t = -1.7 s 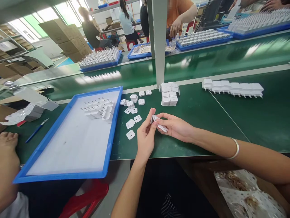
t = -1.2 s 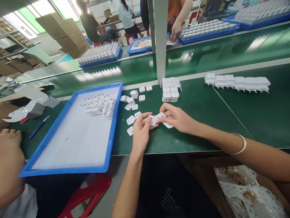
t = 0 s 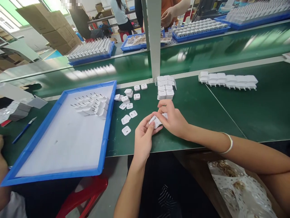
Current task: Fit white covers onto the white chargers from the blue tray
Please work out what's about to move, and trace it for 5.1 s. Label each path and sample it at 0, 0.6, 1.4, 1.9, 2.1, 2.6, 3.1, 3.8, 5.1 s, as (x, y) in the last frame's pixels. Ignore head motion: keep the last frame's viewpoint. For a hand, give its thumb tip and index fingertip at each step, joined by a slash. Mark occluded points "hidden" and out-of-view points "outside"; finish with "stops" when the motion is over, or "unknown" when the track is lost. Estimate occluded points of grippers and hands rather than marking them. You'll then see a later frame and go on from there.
bunch of white covers: (157, 121) (153, 121) (153, 125) (153, 127) (152, 131) (154, 128) (155, 126) (152, 119) (146, 121)
left hand: (156, 120)/(156, 113) (154, 123)/(151, 117) (151, 127)/(147, 115) (146, 127)/(147, 115) (143, 123)/(146, 118) (149, 122)/(152, 119) (159, 127)/(158, 118) (155, 119)/(150, 115) (147, 123)/(142, 118)
right hand: (155, 114)/(158, 108) (152, 120)/(151, 120) (148, 122)/(160, 125) (147, 127)/(153, 127) (145, 136)/(154, 126) (150, 129)/(156, 117) (154, 114)/(155, 111) (154, 113)/(155, 104) (150, 123)/(157, 125)

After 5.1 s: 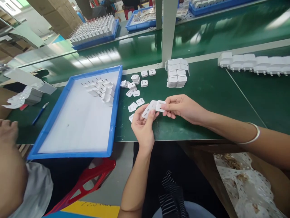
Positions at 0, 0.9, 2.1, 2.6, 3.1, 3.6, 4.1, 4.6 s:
bunch of white covers: (153, 108) (158, 111) (160, 117) (132, 127) (130, 120) (143, 129) (134, 140) (129, 137)
white square cover: (140, 102) (140, 102) (140, 102) (140, 102) (138, 104) (143, 121) hidden hidden
white square cover: (132, 117) (132, 117) (132, 117) (132, 117) (132, 117) (132, 117) (133, 120) (141, 119)
left hand: (155, 110)/(149, 105) (161, 113)/(159, 107) (164, 123)/(157, 100) (136, 133)/(129, 118) (128, 119)/(131, 112) (139, 125)/(151, 122) (133, 140)/(134, 127) (126, 136)/(128, 128)
right hand: (158, 110)/(166, 113) (166, 110)/(168, 110) (161, 120)/(161, 116) (143, 103)/(142, 98) (136, 108)/(136, 110) (141, 129)/(137, 121) (128, 125)/(129, 119) (138, 123)/(139, 118)

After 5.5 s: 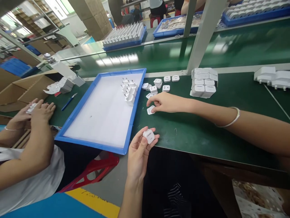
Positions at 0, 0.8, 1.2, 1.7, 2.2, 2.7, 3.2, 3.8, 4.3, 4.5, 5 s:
bunch of white covers: (149, 136) (150, 123) (147, 126) (148, 125) (154, 127) (150, 127) (150, 124) stops
white square cover: (151, 110) (153, 121) hidden hidden hidden hidden hidden hidden hidden hidden hidden
white square cover: hidden (155, 109) (156, 110) (158, 111) (153, 124) hidden hidden hidden hidden hidden hidden
white square cover: (157, 96) (157, 96) (157, 96) (157, 96) (157, 96) (156, 99) (160, 104) (161, 117) (152, 121) (151, 121) (152, 123)
white square cover: (149, 96) (149, 96) (149, 96) (149, 96) (149, 96) (149, 96) (149, 96) (149, 96) (149, 96) (149, 96) (159, 107)
left hand: (146, 135)/(147, 128) (147, 122)/(145, 117) (142, 125)/(143, 119) (143, 124)/(145, 118) (151, 125)/(152, 118) (148, 125)/(150, 118) (147, 122)/(149, 116) (150, 121)/(150, 114) (148, 119)/(148, 113) (147, 119)/(149, 113) (148, 120)/(152, 114)
right hand: (151, 112)/(149, 108) (154, 123)/(153, 123) (157, 112)/(152, 110) (160, 112)/(158, 110) (155, 127)/(155, 122) (160, 104)/(159, 103) (164, 107)/(158, 105) (157, 115)/(163, 114) (150, 107)/(148, 105) (153, 99)/(147, 95) (160, 107)/(158, 106)

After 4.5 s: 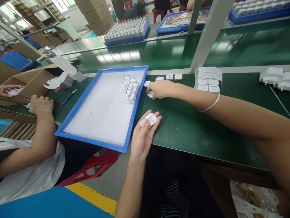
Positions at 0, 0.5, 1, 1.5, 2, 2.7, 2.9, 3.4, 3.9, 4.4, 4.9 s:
bunch of white covers: (150, 120) (151, 121) (153, 123) (165, 123) (170, 122) (177, 125) (178, 127) (183, 127) (187, 131) (186, 134) (176, 135)
white square cover: (150, 94) (161, 106) (169, 107) (164, 119) hidden hidden hidden hidden hidden hidden hidden
left hand: (148, 118)/(150, 111) (149, 119)/(153, 112) (150, 117)/(158, 114) (169, 118)/(176, 118) (178, 120)/(182, 117) (180, 126)/(187, 122) (182, 128)/(184, 125) (187, 131)/(185, 121) (194, 137)/(192, 125) (195, 140)/(187, 132) (180, 135)/(180, 128)
right hand: (155, 98)/(148, 94) (162, 106)/(159, 105) (167, 109)/(170, 105) (167, 123)/(169, 120) (177, 125)/(172, 122) (180, 129)/(173, 122) (180, 130)/(171, 124) (181, 133)/(174, 125) (182, 137)/(176, 127) (182, 141)/(177, 129) (177, 142)/(173, 132)

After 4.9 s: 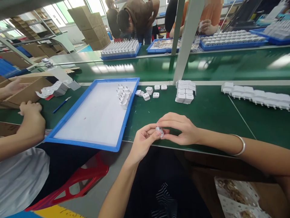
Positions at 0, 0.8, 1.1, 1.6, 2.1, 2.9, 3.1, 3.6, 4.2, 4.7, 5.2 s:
bunch of white covers: (159, 131) (158, 131) (158, 134) (161, 99) (162, 95) stops
small stack of white covers: (149, 89) (149, 89) (149, 89) (149, 89) (149, 89) (149, 89) (149, 89) (149, 89) (149, 89) (150, 89) (149, 80)
left hand: (162, 132)/(164, 127) (162, 135)/(163, 130) (163, 138)/(164, 132) (147, 124)/(146, 119) (148, 127)/(146, 120) (149, 128)/(147, 120) stops
right hand: (161, 138)/(157, 129) (160, 136)/(157, 129) (160, 139)/(157, 132) (164, 104)/(163, 99) (167, 99)/(167, 95) (167, 99)/(167, 95) (167, 99)/(167, 95) (153, 89)/(152, 83) (148, 97)/(147, 90) (149, 97)/(147, 91) (148, 87)/(148, 83)

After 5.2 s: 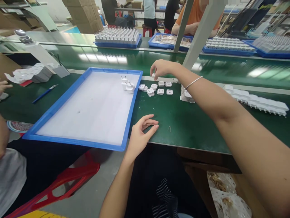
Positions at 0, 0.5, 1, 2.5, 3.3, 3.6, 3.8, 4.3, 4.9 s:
small stack of white covers: (154, 75) (154, 81) (154, 81) hidden hidden hidden hidden (155, 82) (155, 82)
small stack of white covers: (145, 88) (145, 88) (145, 88) (144, 87) (143, 88) (143, 87) (144, 84) (167, 97) (168, 98)
right hand: (152, 82)/(152, 77) (156, 85)/(151, 82) (155, 86)/(151, 81) (142, 93)/(141, 86) (141, 91)/(141, 85) (142, 90)/(141, 85) (144, 88)/(142, 82) (165, 101)/(164, 96) (167, 102)/(165, 94)

